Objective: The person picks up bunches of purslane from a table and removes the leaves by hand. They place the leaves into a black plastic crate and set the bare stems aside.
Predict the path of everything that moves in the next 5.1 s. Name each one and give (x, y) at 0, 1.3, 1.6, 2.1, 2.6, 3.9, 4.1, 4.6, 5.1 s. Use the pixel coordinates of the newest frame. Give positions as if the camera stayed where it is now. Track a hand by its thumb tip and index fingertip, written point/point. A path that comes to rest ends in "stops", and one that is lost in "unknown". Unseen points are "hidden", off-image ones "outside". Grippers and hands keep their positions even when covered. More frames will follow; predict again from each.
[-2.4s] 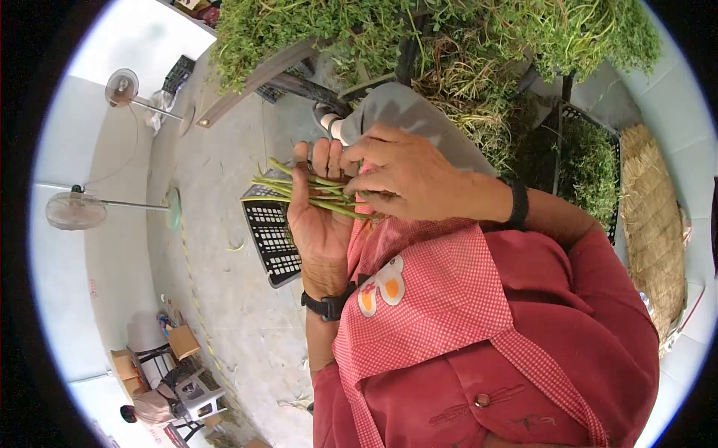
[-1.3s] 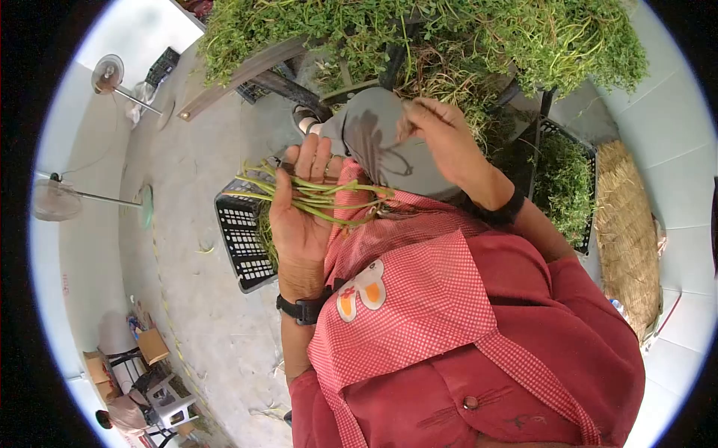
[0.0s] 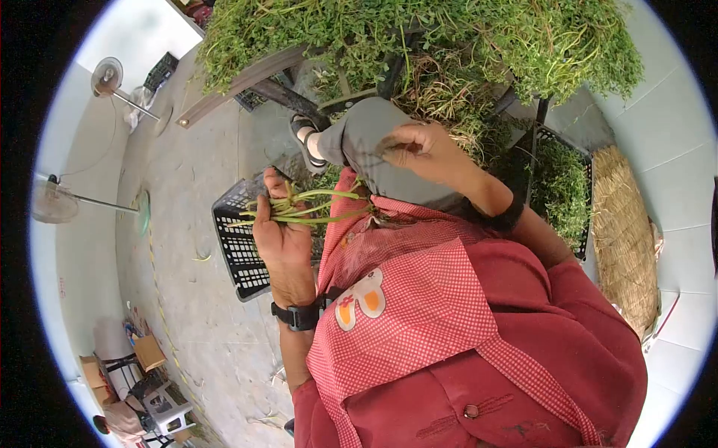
bunch of bare purslane stems: (297, 208) (251, 212) (254, 200) (212, 214) (246, 229) hidden hidden hidden hidden
left hand: (260, 192)/(270, 169) (252, 184)/(265, 158) (279, 192)/(275, 169) (216, 213)/(197, 214) (376, 185)/(364, 180) (385, 192)/(376, 186) (385, 192)/(376, 187) (387, 185)/(378, 181) (390, 186)/(381, 183)
right hand: (385, 156)/(377, 149) (337, 199)/(336, 209) (442, 127)/(437, 134) (558, 138)/(558, 137) outside outside outside outside outside

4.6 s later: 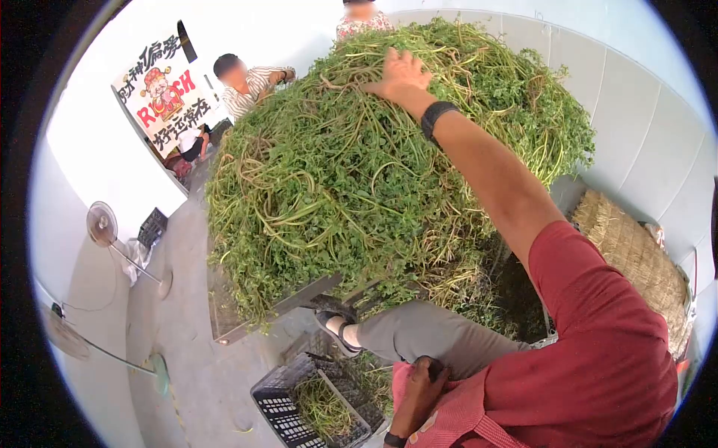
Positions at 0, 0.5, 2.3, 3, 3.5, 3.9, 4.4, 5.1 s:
large purslane plant with pale root: (384, 87) (365, 109) (349, 74) (319, 148) (310, 158) (325, 171) (336, 165) (336, 165)
left hand: (446, 371)/(436, 370) (447, 370)/(438, 369) (447, 371)/(436, 372) (443, 370)/(437, 369) (443, 371)/(436, 370) (441, 371)/(435, 370) (382, 341)/(385, 343) (395, 330)/(399, 331)
right hand: (367, 86)/(389, 59) (372, 100)/(365, 88) outside (362, 112)/(347, 105) (301, 205)/(307, 192) (327, 200)/(321, 178) (364, 225)/(359, 214) (430, 214)/(425, 203)

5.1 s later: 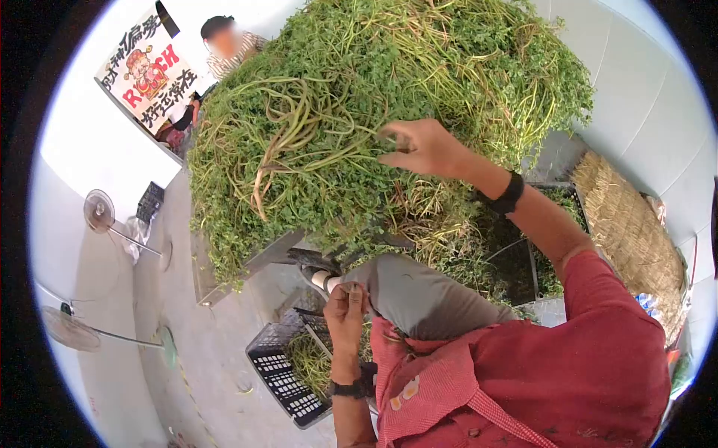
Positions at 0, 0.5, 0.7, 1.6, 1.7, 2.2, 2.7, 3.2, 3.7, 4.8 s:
large purslane plant with pale root: (301, 121) (303, 125) (307, 128) (302, 129) (302, 130) (296, 135) stops
small bunch of leafy purslane stems: hidden hidden hidden hidden hidden (354, 170) (354, 241) (331, 310) (357, 380) (420, 342)
left hand: (356, 288)/(361, 288) (377, 304)/(382, 305) (362, 300)/(366, 300) (287, 210)/(276, 197) (281, 209)/(279, 206) (330, 220)/(294, 204) (327, 233)/(327, 214) (251, 340)/(264, 337) (259, 373)/(275, 376) (403, 329)/(405, 317)
right hand: (384, 166)/(381, 153) (339, 170)/(336, 158) (353, 154)/(352, 142) (305, 196)/(303, 182) (315, 204)/(316, 191) (364, 165)/(362, 154) (366, 219)/(349, 212) (377, 153)/(358, 148) (384, 165)/(360, 145) (366, 321)/(365, 300)

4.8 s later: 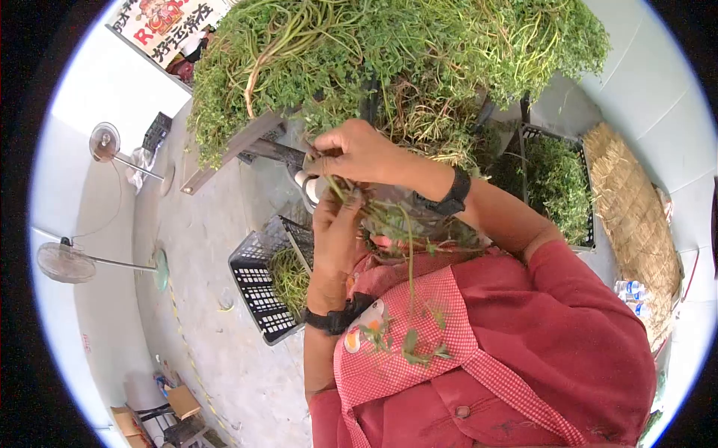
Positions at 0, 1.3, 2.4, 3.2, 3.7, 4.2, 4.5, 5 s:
small bunch of leafy purslane stems: (370, 213) (379, 223) (360, 199) (345, 211) (304, 228) (330, 198) (340, 175) (360, 184)
left hand: (352, 192)/(358, 182) (345, 186)/(350, 208) (353, 163)/(365, 162) (330, 177)/(338, 180) (213, 193)/(226, 196) (241, 161)/(261, 155) (296, 158)/(312, 146) (303, 167)/(318, 158)
right hand: (313, 173)/(319, 158) (329, 163)/(326, 162) (331, 40)/(309, 52) (285, 292)/(293, 273) (420, 84)/(428, 64) (338, 216)/(328, 185) (354, 196)/(348, 172) (389, 173)/(387, 165)

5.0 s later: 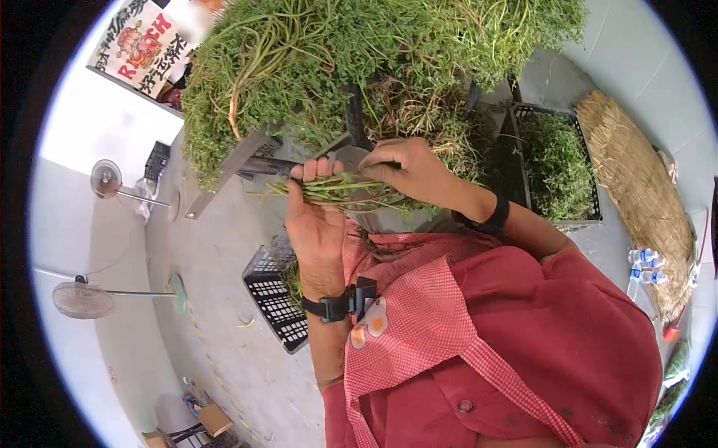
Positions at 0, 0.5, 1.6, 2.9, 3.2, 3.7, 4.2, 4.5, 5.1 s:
large purslane plant with pale root: (264, 54) (264, 54) (264, 54) (264, 54) (264, 54) (262, 54) (270, 40) (266, 44) (271, 58)
small bunch of leafy purslane stems: (342, 190) (344, 189) (376, 175) (334, 188) (252, 176) (260, 150) (292, 93) (320, 86) (350, 119)
left hand: (287, 182)/(299, 172) (297, 174)/(312, 167) (343, 151)/(367, 150) (267, 152)/(278, 149) (210, 145)/(224, 149) (241, 125)/(240, 121) (271, 88)/(266, 76) (296, 63)/(305, 65) (272, 93)/(283, 86)
right hand: (368, 175)/(366, 168) (362, 189)/(356, 171) (386, 147)/(388, 153) (363, 77)/(368, 98) outside/(279, 3) (263, 25)/(274, 22) (286, 32)/(286, 26) (299, 36)/(298, 26) (314, 41)/(302, 50)

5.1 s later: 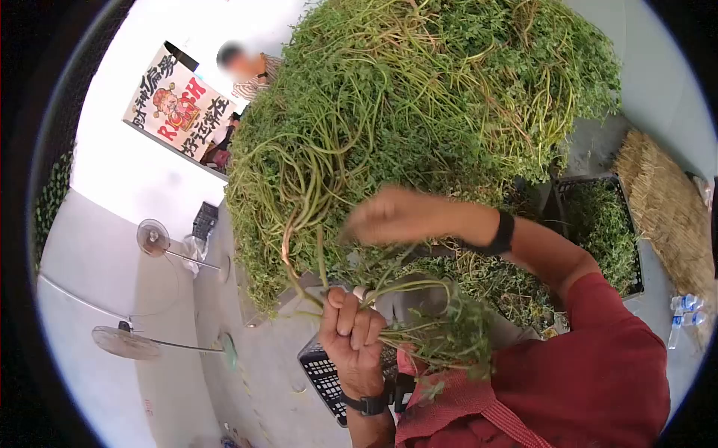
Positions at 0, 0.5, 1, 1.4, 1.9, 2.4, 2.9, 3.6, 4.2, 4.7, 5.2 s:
small bunch of leafy purslane stems: (404, 330) (378, 304) (373, 306) (350, 283) (369, 248) (362, 260) (368, 310) (425, 375) (432, 389) (409, 405) (413, 384)
left hand: (325, 297)/(336, 300) (359, 283)/(365, 279) (342, 282)/(355, 302) (317, 260)/(321, 249) (346, 236)/(330, 216) (340, 247)/(327, 225) (364, 295)/(353, 269) (417, 357)/(426, 360) (405, 361)/(417, 374) (348, 388)/(364, 404) (350, 369)/(373, 373)
right hand: (358, 243)/(346, 239) (365, 241)/(365, 248) (345, 173)/(352, 168) (329, 179)/(350, 172) (369, 182)/(371, 177) (384, 56)/(388, 78) (384, 187)/(412, 226) (421, 324)/(422, 337) (427, 279)/(427, 293) (529, 165)/(536, 146) (433, 345)/(429, 336)

